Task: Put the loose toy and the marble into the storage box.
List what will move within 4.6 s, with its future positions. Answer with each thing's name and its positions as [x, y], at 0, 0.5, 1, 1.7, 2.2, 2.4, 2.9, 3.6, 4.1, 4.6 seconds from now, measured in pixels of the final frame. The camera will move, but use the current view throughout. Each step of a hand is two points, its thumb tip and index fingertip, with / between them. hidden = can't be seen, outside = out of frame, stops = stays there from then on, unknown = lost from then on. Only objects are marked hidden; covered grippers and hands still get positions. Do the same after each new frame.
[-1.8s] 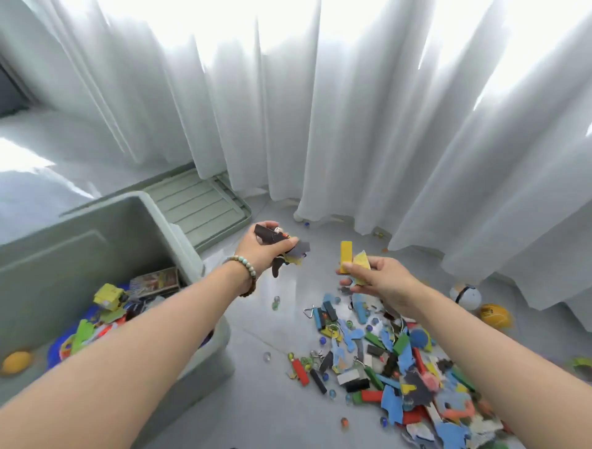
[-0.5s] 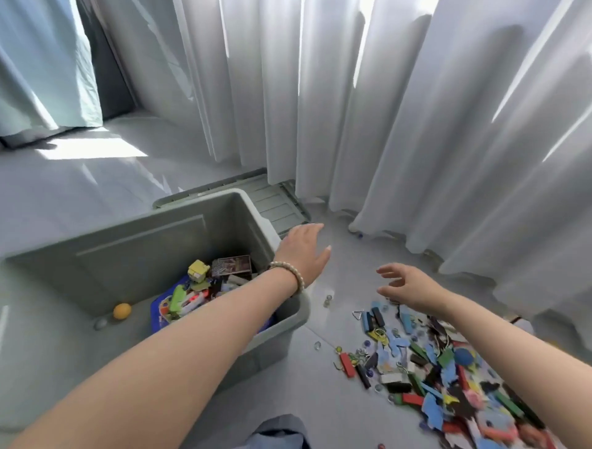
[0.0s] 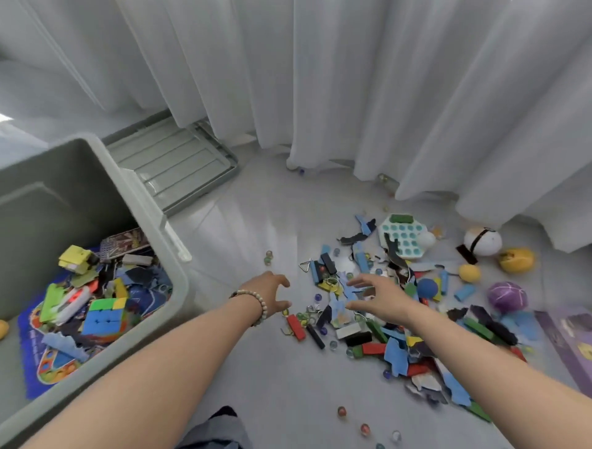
left hand: [292, 302]/[288, 281] [268, 316]/[273, 303] [284, 307]/[287, 303] [259, 249]/[267, 261] [279, 245]/[262, 249] [276, 248]/[263, 252] [286, 236]/[296, 242] [305, 267]/[311, 275] [310, 262]/[317, 268] [314, 260]/[321, 268]
right hand: [343, 304]/[344, 284] [311, 306]/[313, 293] [314, 301]/[310, 294] [315, 263]/[316, 258] [337, 257]/[338, 254] [338, 255]/[339, 252] [333, 255]/[330, 250] [322, 260]/[344, 271] [318, 262]/[332, 271] [325, 256]/[331, 268]

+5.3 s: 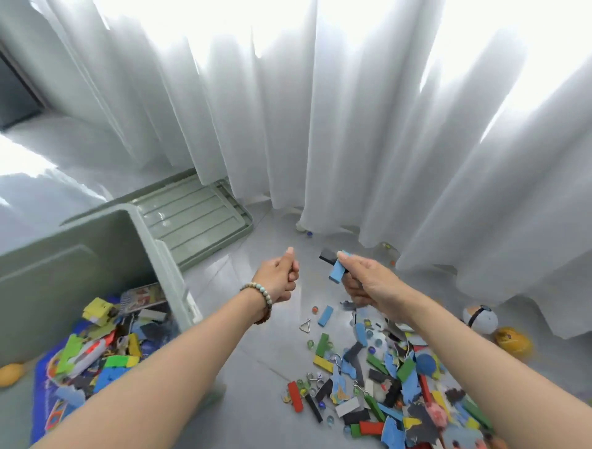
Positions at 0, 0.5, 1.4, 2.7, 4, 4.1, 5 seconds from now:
blue and black blocks: [334, 265] [115, 326] hidden hidden hidden hidden hidden
left hand: [293, 248]/[294, 269] outside/[27, 348] [178, 254]/[183, 230] [311, 344]/[310, 338] [340, 342]/[343, 335] [338, 341]/[340, 334] [309, 305]/[303, 303]
right hand: [336, 253]/[347, 270] [82, 317]/[89, 333] [270, 279]/[272, 260] [365, 345]/[365, 334] [378, 321]/[375, 320] [380, 319]/[376, 319] [367, 317]/[369, 319]

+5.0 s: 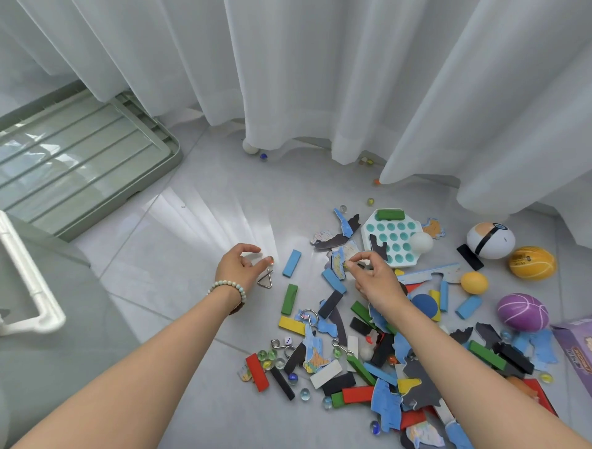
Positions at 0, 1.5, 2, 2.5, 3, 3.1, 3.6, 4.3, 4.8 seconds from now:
left hand: [269, 256]/[261, 253] [317, 324]/[313, 330] [347, 353]/[339, 343] [339, 288]/[329, 297] outside outside outside [30, 327]/[75, 266] [247, 367]/[233, 329]
right hand: [348, 261]/[350, 263] [359, 297]/[356, 316] [377, 307]/[373, 326] [377, 275]/[378, 300] outside outside outside [287, 338]/[282, 281] [343, 376]/[345, 337]

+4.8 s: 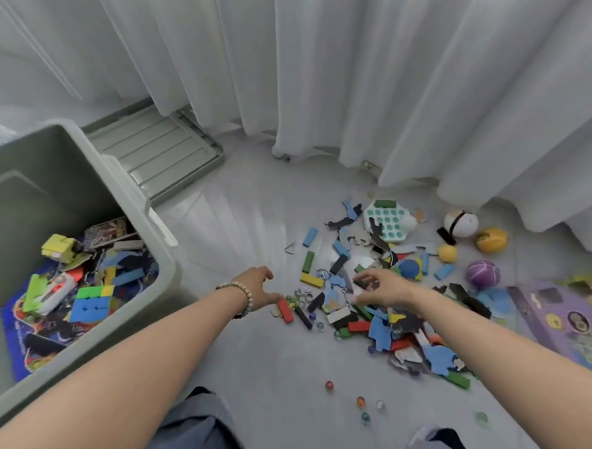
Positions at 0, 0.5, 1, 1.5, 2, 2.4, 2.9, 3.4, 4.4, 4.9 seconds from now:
blue shaped puzzle pieces: [334, 296] [334, 296] [328, 299] [323, 289] [275, 309] [276, 303] [267, 305] [266, 306] [262, 302] [260, 298]
black rectangular block: [303, 317] [303, 317] [303, 317] [303, 317] [303, 317] [303, 317] [303, 317] [299, 323] [303, 329] [303, 329]
left hand: [284, 294]/[271, 275] [291, 313]/[281, 292] [299, 315]/[293, 293] [288, 272]/[298, 280] [276, 305]/[282, 292] [278, 301]/[256, 281] [271, 300]/[271, 288] [270, 299]/[268, 288] [264, 289]/[263, 289] [261, 285]/[260, 286]
right hand: [350, 300]/[351, 280] [319, 301]/[328, 283] [320, 311]/[331, 295] [322, 279]/[329, 278] [320, 299]/[322, 290] [320, 293]/[321, 292] [305, 301]/[311, 299] [301, 302]/[312, 305] [301, 300]/[301, 293] [304, 277]/[308, 293]

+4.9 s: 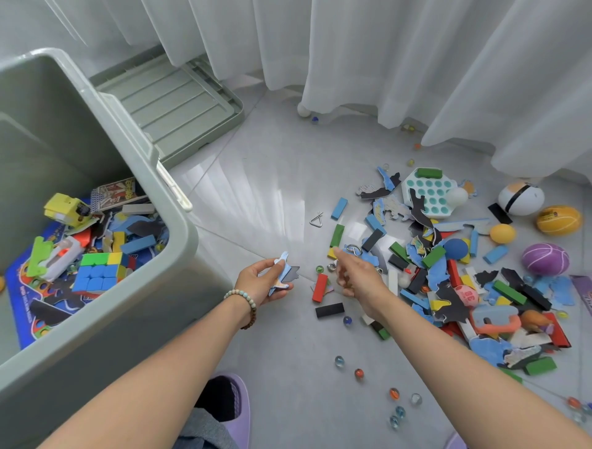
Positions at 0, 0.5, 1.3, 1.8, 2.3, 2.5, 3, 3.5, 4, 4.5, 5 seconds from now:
blue shaped puzzle pieces: [283, 273] [279, 268] [94, 145] outside hidden hidden hidden hidden hidden hidden hidden
red rectangular block: [320, 288] [320, 288] [320, 288] [320, 288] [320, 288] [320, 288] [320, 288] [320, 288] [323, 285] [313, 272] [309, 271]
black rectangular block: [329, 310] [329, 310] [329, 310] [329, 310] [329, 310] [329, 310] [329, 310] [329, 310] [330, 293] [324, 268] [317, 267]
green, black and white blocks: [377, 327] [377, 327] [377, 327] [377, 327] [377, 327] [377, 327] [377, 327] [378, 314] [365, 299] [364, 303] [366, 286]
handful of green marbles: [330, 270] [330, 267] [258, 161] hidden hidden hidden hidden hidden hidden hidden hidden
left hand: [284, 258]/[282, 260] [279, 255]/[277, 256] [78, 116]/[92, 137] outside outside/[10, 146] [224, 221]/[232, 214] [324, 312]/[302, 274] [330, 320]/[319, 275] [329, 295]/[320, 279] [328, 274]/[311, 274] [321, 274]/[321, 283]
right hand: [334, 253]/[339, 270] [315, 267]/[321, 264] [221, 133]/[210, 139] [68, 232]/[88, 206] [206, 174]/[190, 155] [346, 239]/[334, 217] [388, 338]/[390, 300] [382, 327]/[376, 283] [358, 308]/[362, 276] [359, 307]/[368, 283] [357, 289]/[363, 287]

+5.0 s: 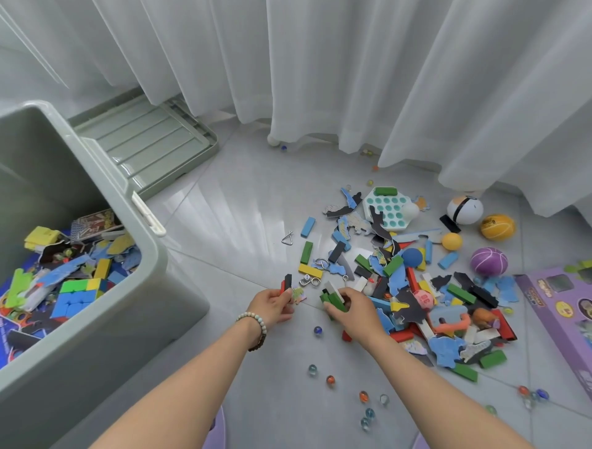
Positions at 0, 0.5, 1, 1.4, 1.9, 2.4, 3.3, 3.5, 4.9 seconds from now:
red rectangular block: [283, 287] [267, 220] [7, 245] [66, 269] [57, 255] stops
black rectangular block: [288, 281] [267, 212] outside hidden hidden hidden hidden hidden hidden
green, black and white blocks: [334, 297] [314, 218] [31, 251] [9, 293] hidden hidden hidden hidden hidden
orange marble: [364, 396] [364, 396] [364, 396] [364, 396] [364, 396] [364, 396] [376, 378] hidden hidden
clear marble: [383, 399] [383, 399] [383, 399] [383, 399] [383, 399] [383, 399] [387, 383] hidden hidden
pair of teal marbles: [367, 418] [367, 418] [367, 418] [367, 418] [367, 418] [367, 418] [367, 418] [367, 418] [395, 358]
left hand: [291, 288]/[292, 296] [273, 221]/[276, 234] outside outside [141, 236]/[153, 223] [309, 395]/[301, 352] [332, 374]/[332, 366] [334, 363]/[342, 366] [316, 325]/[307, 330]
right hand: [325, 300]/[331, 298] [311, 214]/[302, 219] outside [26, 240]/[62, 239] [257, 241]/[259, 230] [365, 424]/[372, 396] [374, 380]/[372, 372] [362, 368]/[361, 358] [367, 347]/[372, 341]

